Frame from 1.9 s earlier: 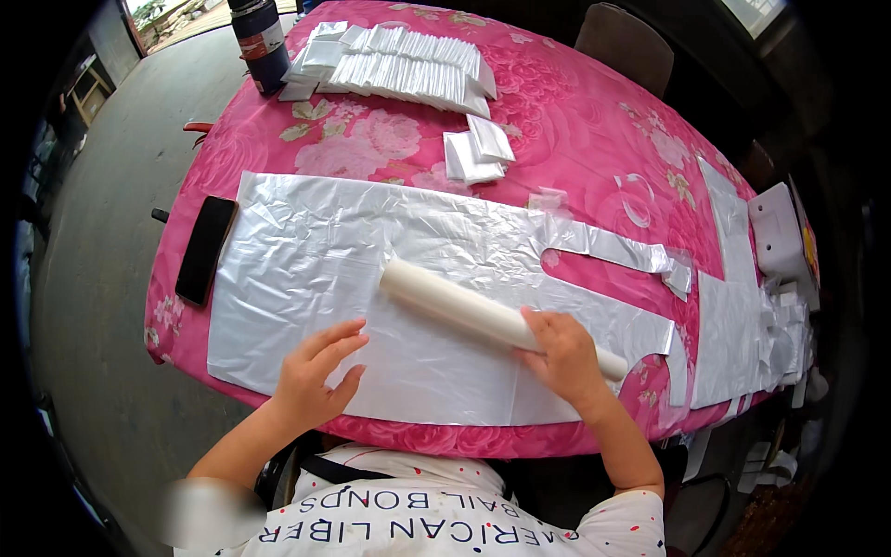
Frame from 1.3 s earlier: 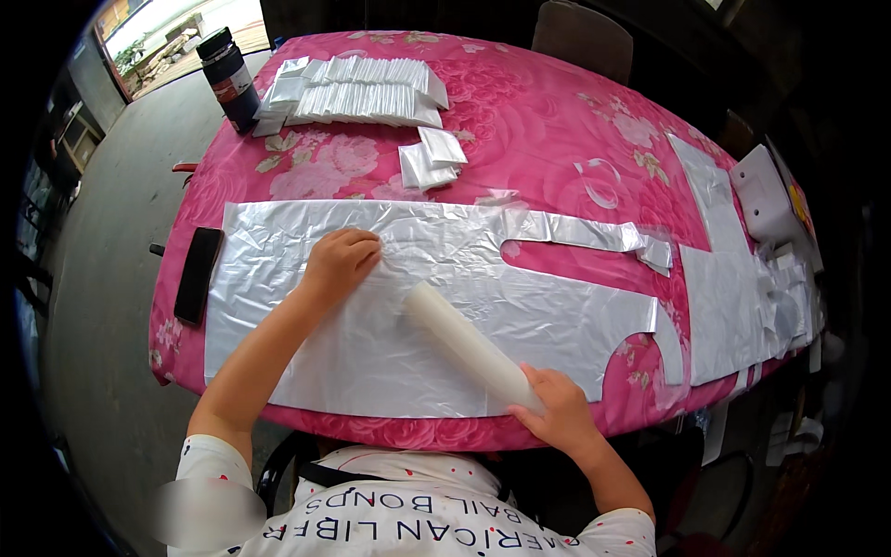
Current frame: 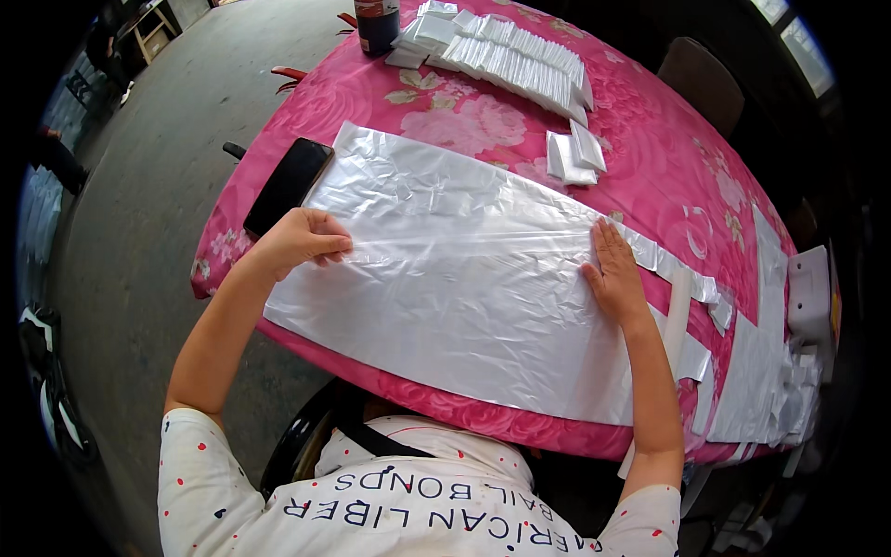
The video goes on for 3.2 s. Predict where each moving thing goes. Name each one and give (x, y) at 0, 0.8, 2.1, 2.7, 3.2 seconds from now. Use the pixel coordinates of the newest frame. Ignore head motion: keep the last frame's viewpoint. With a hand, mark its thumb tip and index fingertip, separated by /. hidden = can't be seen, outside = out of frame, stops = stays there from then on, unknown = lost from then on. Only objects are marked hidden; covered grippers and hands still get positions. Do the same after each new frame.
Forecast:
white plastic tube: (671, 359) (666, 383) (600, 338) (610, 345) (582, 340)
thin white plastic apron: (459, 278) (508, 290) (526, 294) (494, 296) (461, 281)
left hand: (348, 242)/(345, 241) (358, 286)/(355, 229) (563, 393)/(592, 342) (468, 307)/(469, 304) (346, 267)/(350, 256)
right hand: (581, 265)/(596, 227) (654, 381)/(686, 350) (705, 391)/(710, 390) (554, 443)/(579, 419) (538, 448)/(555, 448)

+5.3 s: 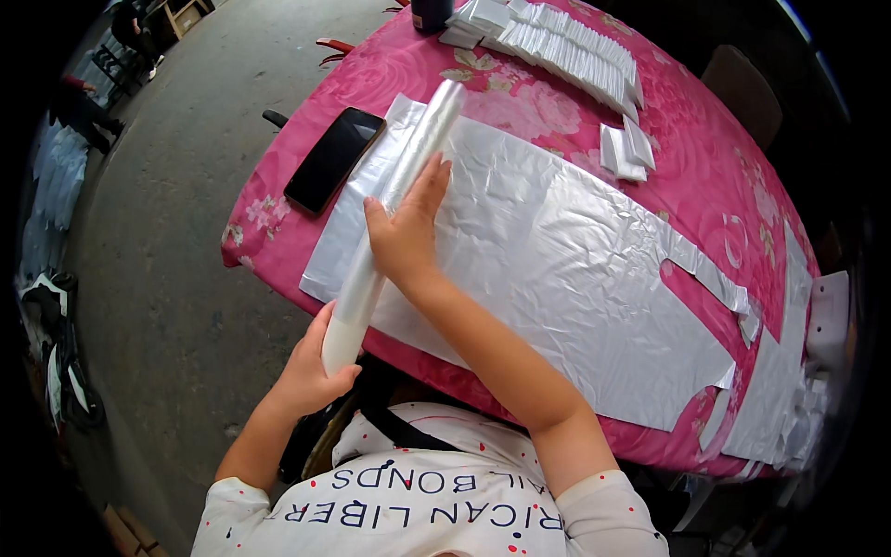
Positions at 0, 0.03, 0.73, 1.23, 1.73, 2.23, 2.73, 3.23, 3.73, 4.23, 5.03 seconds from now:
white plastic tube: (387, 223) (391, 222) (509, 251) (465, 339) (462, 347) (450, 371) (470, 412) (549, 319) (553, 317) (682, 322) (658, 299)
thin white plastic apron: (398, 195) (400, 197) (533, 230) (507, 309) (500, 320) (551, 305) (570, 297) (569, 286) (560, 287) (561, 297) (561, 299)
left hand: (359, 371)/(330, 301) (365, 381)/(345, 307) (442, 360)/(468, 335) (407, 394)/(429, 407) (403, 402)/(426, 419) (372, 428)/(395, 431) (366, 420)/(382, 394) (486, 414)/(528, 378) (485, 434)/(529, 392) (497, 427)/(537, 370) (489, 424)/(541, 383)
right hand: (362, 198)/(418, 154) (368, 194)/(430, 159) (508, 229)/(508, 208) (615, 214)/(606, 212) (567, 267)/(570, 271) (645, 233)/(642, 245) (660, 228)/(655, 236) (617, 215)/(617, 227) (570, 314)/(582, 274) (672, 334)/(697, 308) (649, 318)/(671, 285)

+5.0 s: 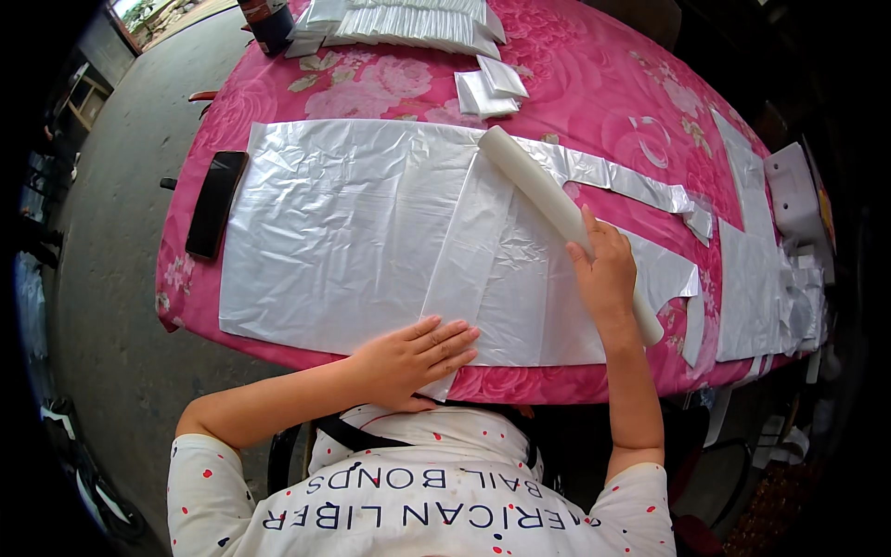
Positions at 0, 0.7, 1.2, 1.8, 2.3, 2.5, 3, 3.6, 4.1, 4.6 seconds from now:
white plastic tube: (575, 227) (504, 173) stops
thin white plastic apron: (465, 260) (460, 274) (459, 282) (466, 244) (466, 243) (464, 239) (458, 302) (451, 268) (453, 267) (460, 268)
left hand: (435, 407)/(472, 351) (445, 393)/(482, 372) (430, 394)/(458, 359) (446, 318)/(431, 247) (456, 325)/(458, 268) (442, 305)/(458, 259) (429, 349)/(453, 317) (437, 288)/(413, 238) (480, 311)/(454, 237) (487, 322)/(452, 236)
right hand: (571, 250)/(584, 208) (511, 194)/(507, 154) (480, 348)/(455, 323) (479, 279)/(482, 295) (483, 289)/(497, 246) (483, 290)/(468, 254) (482, 326)/(466, 318) (465, 278)/(481, 296) (465, 278)/(476, 293) (492, 304)/(516, 301)

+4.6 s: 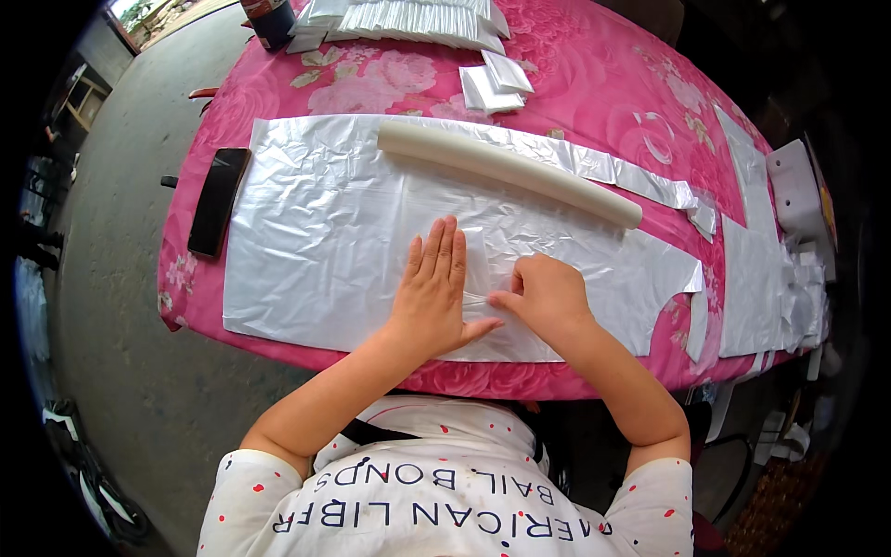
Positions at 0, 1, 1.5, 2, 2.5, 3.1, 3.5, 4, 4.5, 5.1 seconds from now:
white plastic tube: (512, 167) (512, 167) (512, 167) (515, 171) (524, 290) (550, 289) (557, 291) (553, 292) (575, 295) (541, 295)
thin white plastic apron: (466, 265) (353, 403) (519, 76) (510, 75) stops
thin white plastic apron: (425, 212) (425, 212) (425, 212) (425, 212) (425, 212) (471, 234) (478, 244) (479, 246) (487, 237) (426, 248)
left hand: (494, 319)/(458, 232) (364, 406)/(362, 403) (372, 379)/(372, 350) (377, 377)/(374, 343) (516, 351)/(523, 275) (551, 338)/(562, 283) (549, 336)/(561, 284) (547, 336)/(558, 284) (541, 293)/(538, 290) (268, 264)/(268, 254)
right hand: (498, 300)/(522, 297) (364, 394)/(349, 370) (536, 91)/(531, 92) (537, 155)/(540, 134) (529, 361)/(540, 308) (693, 313)/(694, 307) (692, 315)/(700, 302) (716, 303)/(716, 307) (494, 368)/(506, 348) (518, 409)/(532, 402)

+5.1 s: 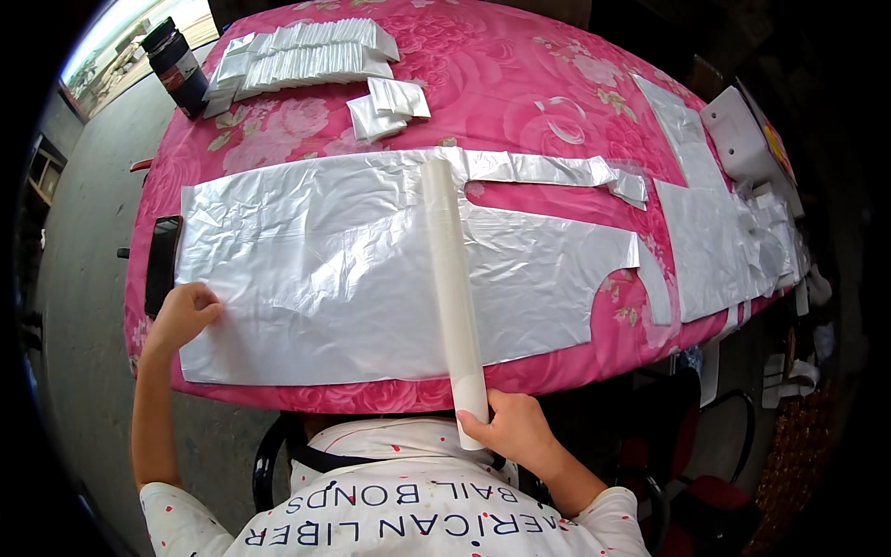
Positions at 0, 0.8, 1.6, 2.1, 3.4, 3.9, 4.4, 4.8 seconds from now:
white plastic tube: (455, 302) (456, 309) (462, 303) (462, 303) (330, 314) (220, 314) (202, 326) (255, 315)
thin white plastic apron: (362, 278) (363, 269) (374, 257) (355, 250) (321, 270) (229, 283) (208, 293) (266, 284)
left hand: (214, 315)/(214, 306) (435, 312)/(431, 261) (439, 311)/(434, 260) (447, 306)/(442, 258) (235, 221)/(252, 213) (201, 398)/(202, 378) (220, 470)/(266, 427) (262, 470)/(306, 431)
right hand: (459, 417)/(478, 409) (440, 299)/(475, 311) (656, 128)/(645, 115) (219, 254)/(222, 225) (277, 425)/(256, 393) (211, 325)/(201, 290) (180, 267)/(196, 239) (241, 235)/(257, 204)

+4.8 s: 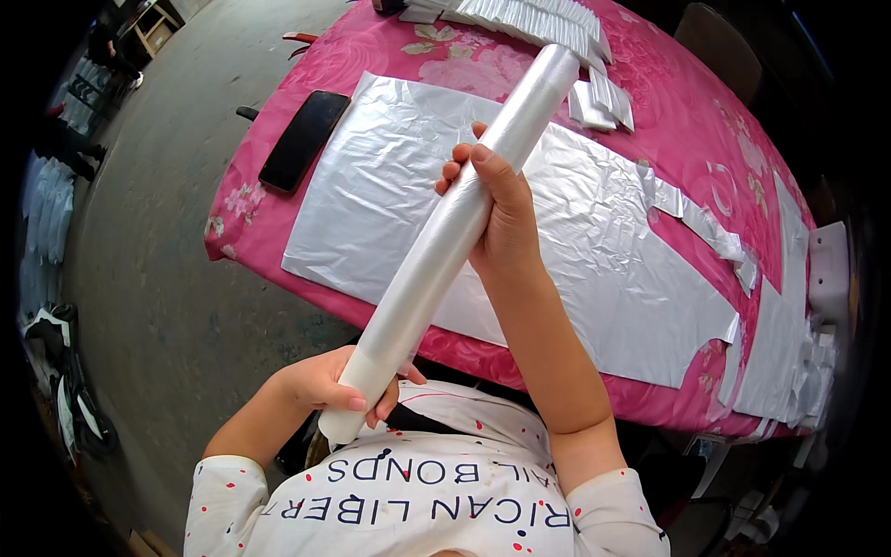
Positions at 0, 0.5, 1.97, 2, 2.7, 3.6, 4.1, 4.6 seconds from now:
white plastic tube: (448, 240) (449, 297) (491, 318) (505, 313) (547, 259) (552, 280) (583, 169) (583, 169)
thin white plastic apron: (464, 212) (479, 264) (552, 255) (553, 252) (544, 243) (538, 257) (533, 279) (538, 286)
left hand: (364, 409)/(419, 378) (398, 368)/(401, 366) (442, 339)/(468, 306) (462, 319)/(490, 287) (495, 395)/(527, 337) (499, 376)/(538, 354) (486, 381)/(520, 367) (503, 356)/(536, 295)
right hand: (479, 150)/(476, 127) (561, 173)/(562, 166) (629, 181)/(626, 190) (620, 177)/(617, 186) (571, 250)/(588, 203) (565, 301)/(556, 266) (575, 259)/(554, 229) (549, 325)/(541, 301)

